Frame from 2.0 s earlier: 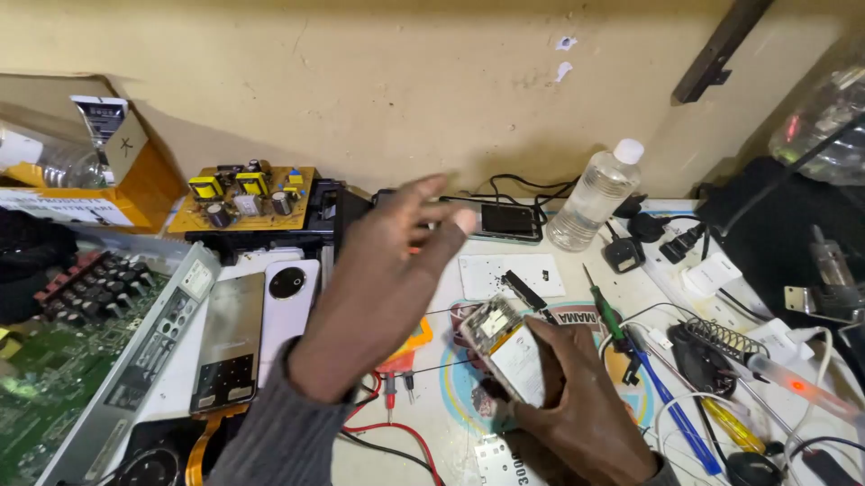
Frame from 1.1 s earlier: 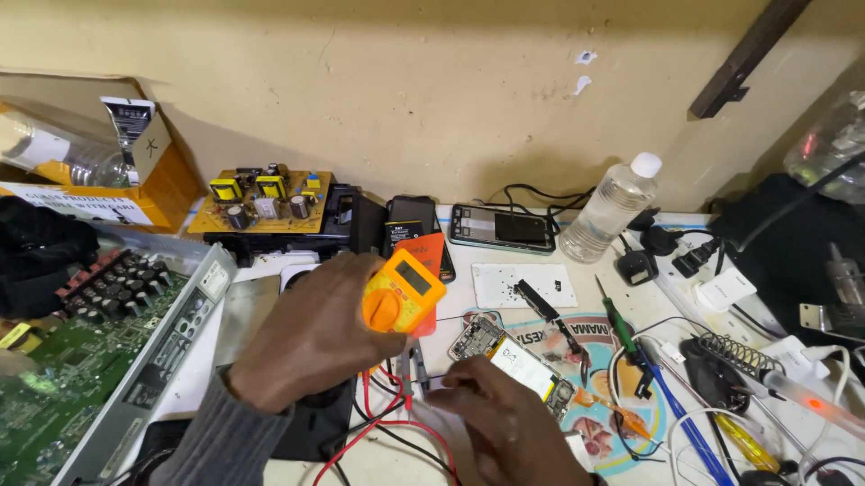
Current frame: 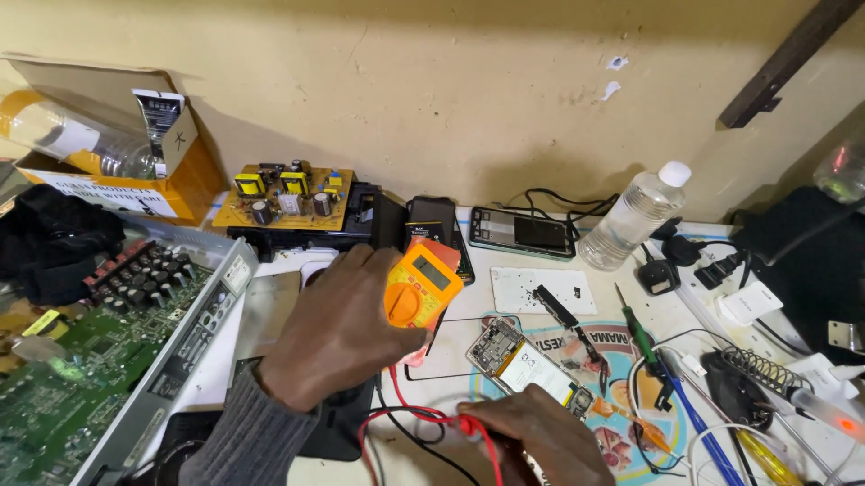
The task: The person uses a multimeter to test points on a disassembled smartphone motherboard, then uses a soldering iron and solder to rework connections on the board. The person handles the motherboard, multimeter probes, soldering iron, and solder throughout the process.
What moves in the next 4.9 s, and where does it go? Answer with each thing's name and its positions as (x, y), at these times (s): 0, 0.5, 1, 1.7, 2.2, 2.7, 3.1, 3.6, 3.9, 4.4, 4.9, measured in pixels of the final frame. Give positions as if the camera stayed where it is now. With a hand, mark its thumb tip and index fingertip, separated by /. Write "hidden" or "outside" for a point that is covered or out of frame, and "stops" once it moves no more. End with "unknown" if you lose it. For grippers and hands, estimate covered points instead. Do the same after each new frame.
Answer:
yellow multimeter: (409, 297) (435, 320) (419, 327) (419, 327) (419, 327) (419, 327) (412, 326) (408, 320) (407, 322) (409, 323) (421, 333)
grey multimeter probe with red lead: (470, 425) (651, 436) (548, 445) (463, 413) (493, 429) (368, 358) (388, 387) (392, 383) (388, 378) (388, 379) (481, 418)
grey multimeter probe with black lead: hidden hidden (588, 436) (588, 390) (610, 362) (572, 394) (471, 375) (451, 379) (437, 369) (443, 367) (573, 409)
left hand: (416, 336)/(399, 281) (433, 357)/(422, 288) (529, 405)/(561, 367) (489, 396)/(485, 383) (500, 407)/(504, 380) (369, 316)/(396, 316) (399, 363)/(401, 307) (398, 362)/(396, 310) (397, 361)/(401, 311) (391, 363)/(396, 326) (482, 369)/(491, 372)
right hand: (495, 431)/(457, 407) (673, 444)/(645, 413) (552, 376)/(551, 375) (596, 340)/(593, 336) (579, 351)/(575, 310) (530, 351)/(506, 340) (433, 329)/(422, 318) (411, 322)/(429, 334) (414, 321)/(440, 340) (414, 321)/(435, 340) (525, 369)/(515, 364)

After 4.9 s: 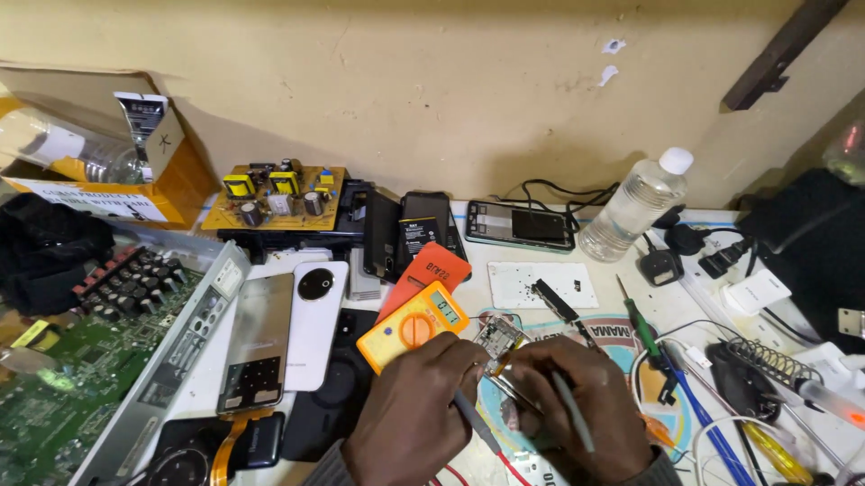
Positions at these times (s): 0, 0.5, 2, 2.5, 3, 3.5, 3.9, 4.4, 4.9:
grey multimeter probe with red lead: (474, 420) (485, 450) (507, 468) (504, 472) (520, 373) (487, 339) (502, 354) stops
grey multimeter probe with black lead: (570, 408) (552, 427) (593, 468) (578, 440) (581, 468) (568, 474) (583, 462) (606, 415) (598, 413)
left hand: (475, 369)/(485, 371) (476, 411)/(504, 359) (487, 419)/(515, 376) (493, 421)/(516, 373) (512, 378)/(524, 338) (521, 353)/(533, 363) (527, 357)/(530, 362) stops
right hand: (520, 368)/(510, 362) (516, 368)/(502, 351) (545, 401)/(534, 388) (542, 389)/(526, 349) (526, 439)/(526, 372) (548, 409)/(531, 375) (549, 405)/(536, 390) (557, 397)/(561, 385) (553, 391)/(551, 378)

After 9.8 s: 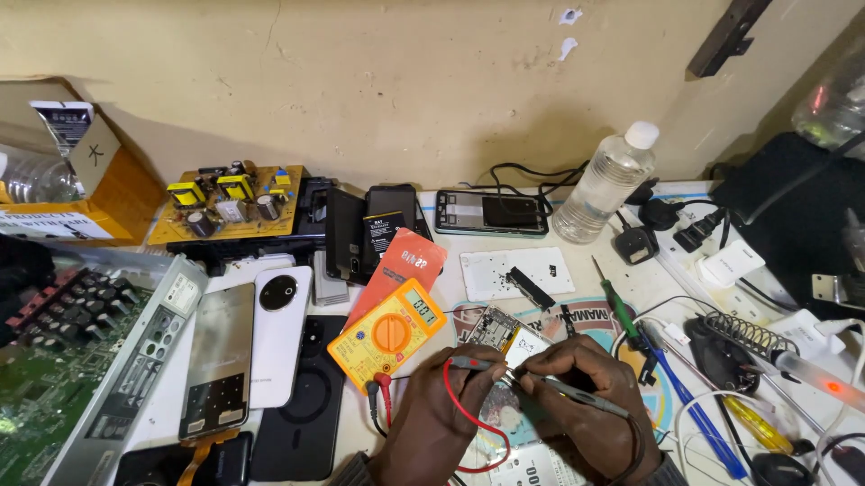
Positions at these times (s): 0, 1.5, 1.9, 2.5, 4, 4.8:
grey multimeter probe with red lead: (476, 364) (470, 359) (468, 358) (475, 362) (479, 402) (478, 397)
grey multimeter probe with black lead: (578, 394) (580, 394) (582, 394) (579, 395) (582, 388) (568, 356)
left hand: (499, 363)/(505, 366) (495, 360)/(501, 363) (494, 360)/(501, 366) (498, 364)/(503, 367) (489, 358)/(490, 382) (465, 367)/(486, 362)
right hand: (528, 378)/(532, 374) (528, 376)/(532, 374) (529, 375)/(534, 374) (527, 377)/(533, 374) (529, 368)/(535, 367) (522, 350)/(529, 362)

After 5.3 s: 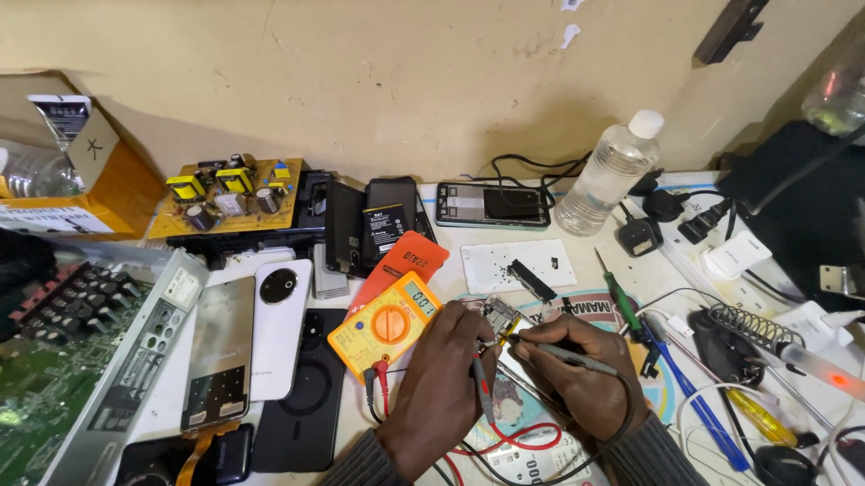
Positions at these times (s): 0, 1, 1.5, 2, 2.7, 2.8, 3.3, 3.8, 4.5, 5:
grey multimeter probe with black lead: (570, 356) (570, 360) (572, 361) (575, 361) (572, 366) (572, 373) (565, 373) stops
left hand: (493, 348)/(491, 346) (471, 366)/(485, 354) (475, 351)/(490, 354) (474, 349)/(489, 350) (484, 348)/(491, 353) (482, 348)/(489, 343) (484, 355)/(488, 353) (482, 356)/(490, 356) (484, 354)/(493, 359) (487, 349)/(495, 349)
right hand: (523, 347)/(522, 344) (520, 345)/(525, 350) (521, 343)/(529, 353) (521, 344)/(529, 353) (521, 347)/(526, 354) (519, 357)/(523, 355) (516, 358)/(518, 358) stops

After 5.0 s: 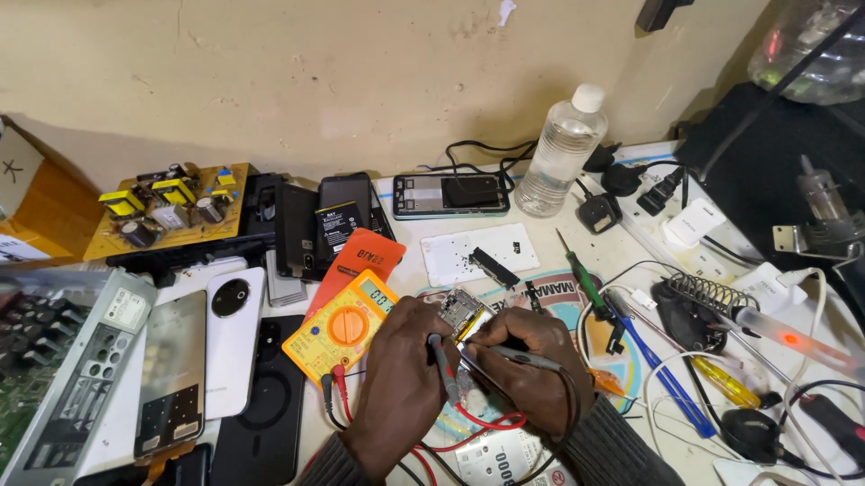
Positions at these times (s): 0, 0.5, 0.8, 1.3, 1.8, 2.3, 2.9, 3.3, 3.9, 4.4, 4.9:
grey multimeter probe with red lead: (443, 367) (442, 366) (444, 366) (442, 366) (442, 367) (441, 367) (440, 368) (440, 368) (439, 369) (430, 397) (420, 385)
left hand: (444, 341)/(453, 340) (447, 341)/(456, 353) (432, 355)/(457, 359) (447, 348)/(456, 358) (448, 342)/(454, 347) (445, 347)/(455, 351) (439, 350)/(455, 371) (432, 357)/(454, 366) (449, 350)/(456, 355) (446, 356)/(454, 327) (456, 365)/(449, 346)
right hand: (472, 348)/(476, 350) (471, 346)/(478, 351) (473, 344)/(480, 349) (473, 345)/(478, 350) (472, 347)/(477, 351) (473, 349)/(476, 350) (473, 350)/(476, 351) (471, 347)/(476, 349) (471, 353)/(475, 354) (492, 338)/(491, 337) (490, 332)/(490, 339)

